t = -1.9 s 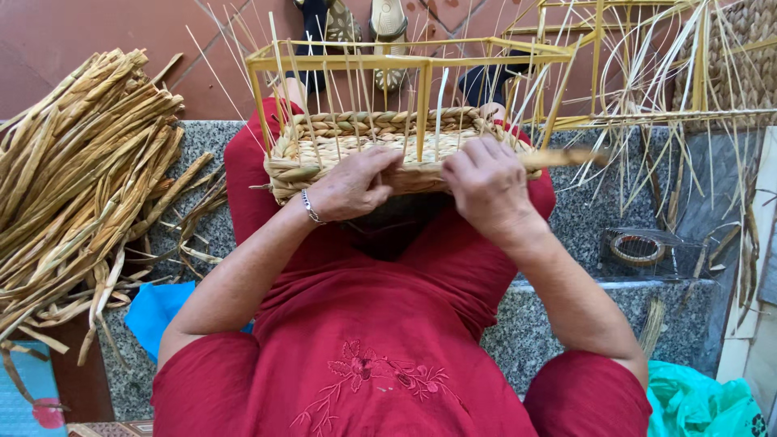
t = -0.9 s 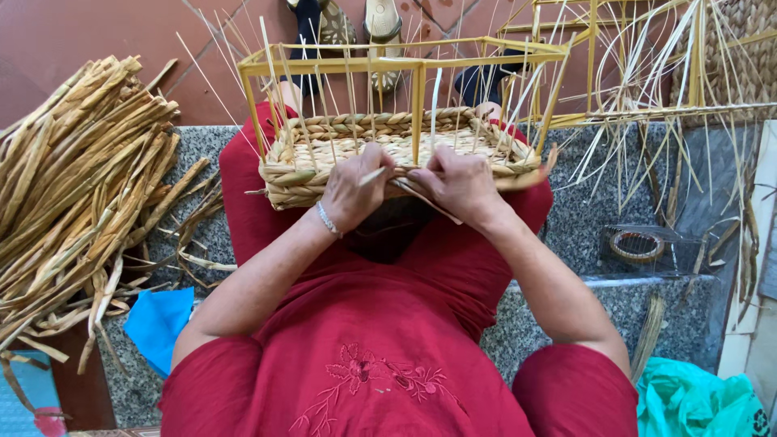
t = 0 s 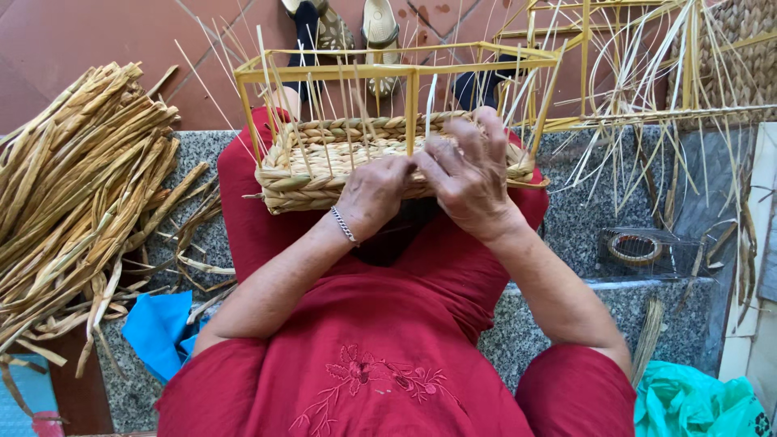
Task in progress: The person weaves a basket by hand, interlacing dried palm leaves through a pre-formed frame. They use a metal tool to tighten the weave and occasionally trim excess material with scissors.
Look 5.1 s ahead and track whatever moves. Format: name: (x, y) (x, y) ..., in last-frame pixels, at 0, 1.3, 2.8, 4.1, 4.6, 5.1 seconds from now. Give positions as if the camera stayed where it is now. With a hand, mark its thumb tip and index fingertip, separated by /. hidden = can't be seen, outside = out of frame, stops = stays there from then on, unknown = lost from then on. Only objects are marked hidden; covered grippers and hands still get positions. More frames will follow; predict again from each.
partly woven basket with yellow frame: (391, 141) (386, 134) (390, 150) (368, 137) (389, 133) (388, 131)
long tan dried leaf strand: hidden hidden (126, 217) (555, 233) (543, 212) (518, 214)
thin brown dried leaf strand: (486, 180) (438, 147) (535, 205) (464, 191) (477, 195) (471, 202)
left hand: (407, 175)/(409, 163) (410, 139)/(394, 139) (189, 178)/(191, 172) (378, 200)/(377, 184) (392, 196)/(406, 186) (387, 195)/(398, 184)
right hand: (429, 161)/(422, 156) (450, 159)/(440, 168) (529, 193)/(531, 191) (702, 194)/(668, 186) (469, 184)/(479, 179) (407, 177)/(417, 170)

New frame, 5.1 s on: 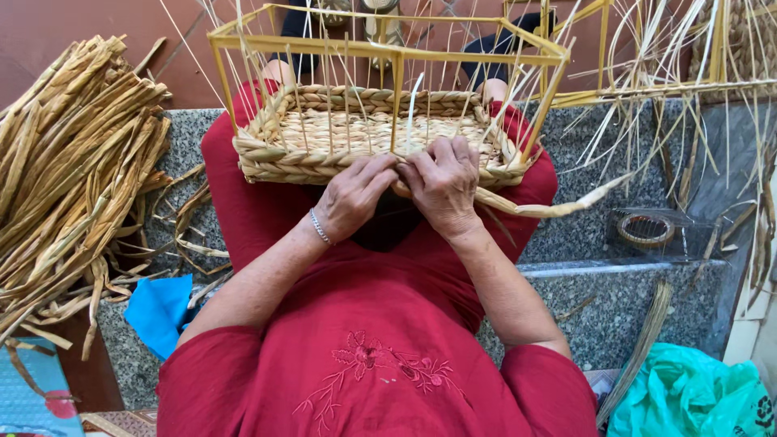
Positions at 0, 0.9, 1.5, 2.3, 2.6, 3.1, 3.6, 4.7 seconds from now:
long tan dried leaf strand: (516, 208) (506, 181) (480, 233) (456, 233) (445, 203) (542, 181) (523, 161) (512, 174)
thin brown dried leaf strand: (467, 194) (475, 172) (473, 161) (520, 201) (502, 178) (452, 189) (462, 236) (456, 228)
left hand: (381, 186)/(392, 175) (393, 175)/(399, 133) (411, 174)/(411, 155) (411, 149)/(411, 123) (406, 151)/(408, 148) (410, 180)/(435, 154) (419, 182)/(413, 176) (416, 162)/(416, 151)
right hand: (402, 167)/(413, 161) (488, 172)/(502, 167) (490, 161)/(500, 142) (438, 176)/(452, 168) (433, 214)/(446, 199) (464, 170)/(471, 166) (451, 159)/(462, 159) (436, 164)/(466, 173)

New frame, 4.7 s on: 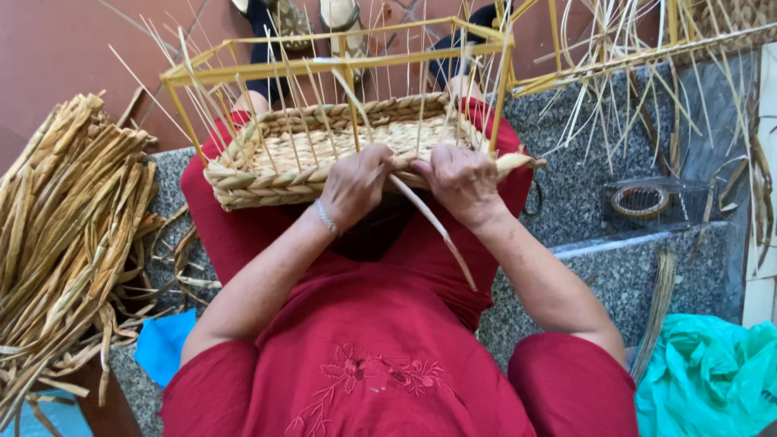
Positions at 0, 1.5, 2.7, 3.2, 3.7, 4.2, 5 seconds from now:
partly woven basket with yellow frame: (346, 127) (342, 134) (334, 132) (337, 132) (337, 125) (331, 124) (328, 128)
long tan dried leaf strand: (486, 164) (471, 216) (451, 204) (482, 207) (507, 166) (457, 174) (471, 166)
thin brown dried leaf strand: (437, 225) (517, 201) (459, 174) (584, 170) (490, 161) (473, 171) (558, 150)
left hand: (389, 166)/(386, 155) (420, 185)/(412, 167) (410, 146)/(416, 135) (433, 192)/(420, 176) (416, 176)/(426, 165) (424, 143)/(420, 125) (432, 177)/(445, 145)
right hand: (410, 165)/(441, 169) (444, 169)/(446, 165) (453, 211)/(467, 199) (466, 150)/(481, 152) (442, 160)/(477, 148) (460, 161)/(476, 160) (464, 166)/(456, 149)

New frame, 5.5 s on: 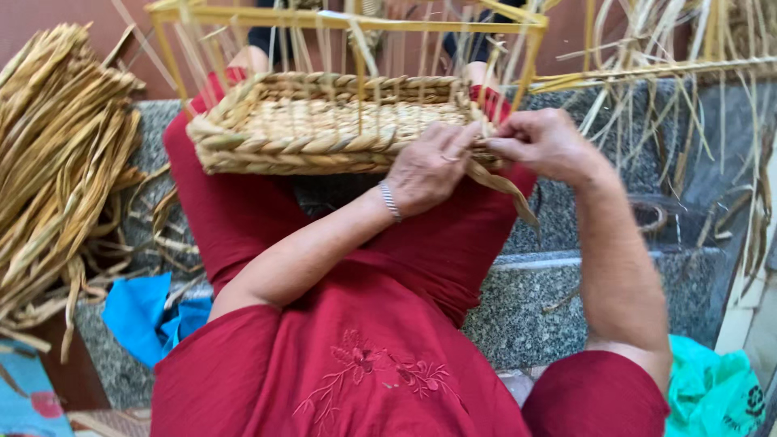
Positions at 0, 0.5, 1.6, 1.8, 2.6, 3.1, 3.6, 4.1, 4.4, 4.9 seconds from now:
long tan dried leaf strand: (500, 186) (479, 180) (666, 192) (665, 174) (547, 180) (556, 167) (574, 149) (590, 178) (610, 165) (607, 142)
thin brown dried leaf strand: (522, 140) (565, 159) hidden hidden hidden hidden hidden hidden hidden hidden
left hand: (465, 159)/(467, 146) (447, 176)/(449, 169) (458, 165)/(483, 139) (468, 169)/(471, 158) (490, 163)/(495, 128) (493, 165)/(509, 145) (477, 159)/(481, 148) (468, 136)/(472, 123) (477, 122)/(479, 75) (478, 157)/(493, 137)
right hand: (489, 143)/(490, 141) (464, 136)/(494, 136) (528, 152)/(536, 150) (511, 130)/(526, 135) (525, 137)/(517, 148) (533, 136)/(520, 146) (510, 143)/(516, 128) (492, 145)/(512, 146) (496, 159)/(523, 148) (526, 154)/(524, 147)

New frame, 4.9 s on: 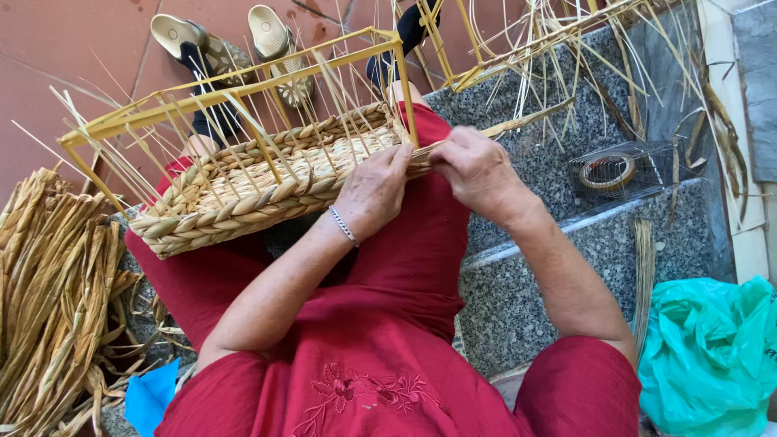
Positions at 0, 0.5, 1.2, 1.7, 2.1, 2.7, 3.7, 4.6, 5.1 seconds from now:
partly woven basket with yellow frame: (261, 155) (257, 163) (254, 154) (248, 159) (254, 165) (253, 165) (290, 160) (318, 162) (241, 193)
long tan dried leaf strand: (492, 131) (463, 189) (440, 181) (463, 196) stops
long golden dried leaf strand: hidden hidden hidden hidden hidden hidden hidden (79, 378) (212, 322)
thin brown dried leaf strand: hidden (403, 108) (429, 133) (444, 116) (450, 108) (418, 128) hidden hidden hidden
left hand: (403, 174)/(408, 153) (399, 151)/(392, 143) (372, 173)/(373, 155) (333, 205)/(339, 194) (414, 155)/(400, 155) (407, 157)/(404, 157) (286, 229)/(283, 218) (101, 295)/(94, 292) (288, 258)/(284, 244)
right hand: (438, 160)/(432, 155) (417, 153)/(413, 145) (435, 122)/(434, 122) (455, 116)/(453, 102) (428, 138)/(429, 129) (415, 130)/(416, 117) (450, 146)/(450, 144) (434, 150)/(445, 152) (346, 217)/(333, 206)

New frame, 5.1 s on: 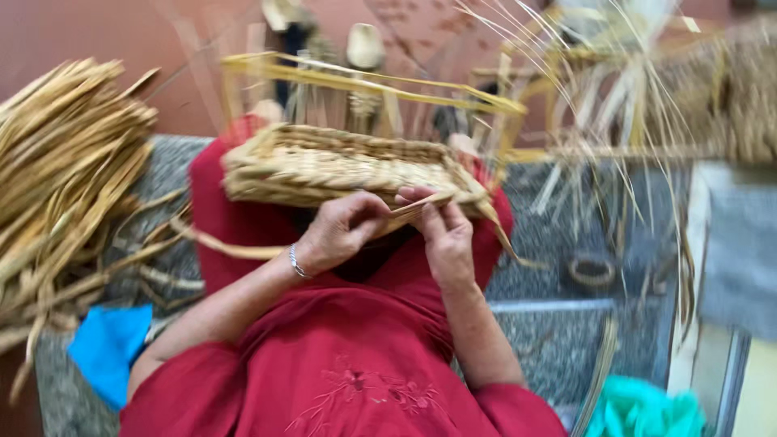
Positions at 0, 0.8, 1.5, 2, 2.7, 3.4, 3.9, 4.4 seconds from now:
partly woven basket with yellow frame: (362, 148) (386, 151) (398, 154) (396, 153) (381, 153) (489, 96) (403, 152) (415, 143)
long tan dried leaf strand: (504, 237) (504, 237) (504, 237) (579, 229) (506, 203) (480, 136) (423, 228) (415, 218)
long golden dried leaf strand: (285, 250) (604, 241) (607, 235) (606, 230) (575, 222) (490, 112) (401, 216) (392, 204)
left hand: (383, 220)/(385, 206) (503, 196)/(497, 194) (499, 200)/(490, 200) (505, 212)/(487, 205) (517, 190)/(494, 190) (410, 76)/(402, 85) (331, 164)/(329, 168) (347, 168)/(347, 147)
right hand: (444, 206)/(435, 193) (540, 192)/(540, 184) (525, 204)/(525, 202) (530, 216)/(535, 215) (527, 198)/(523, 200) (545, 139)/(545, 149) (451, 185)/(462, 189) (455, 174)/(474, 168)

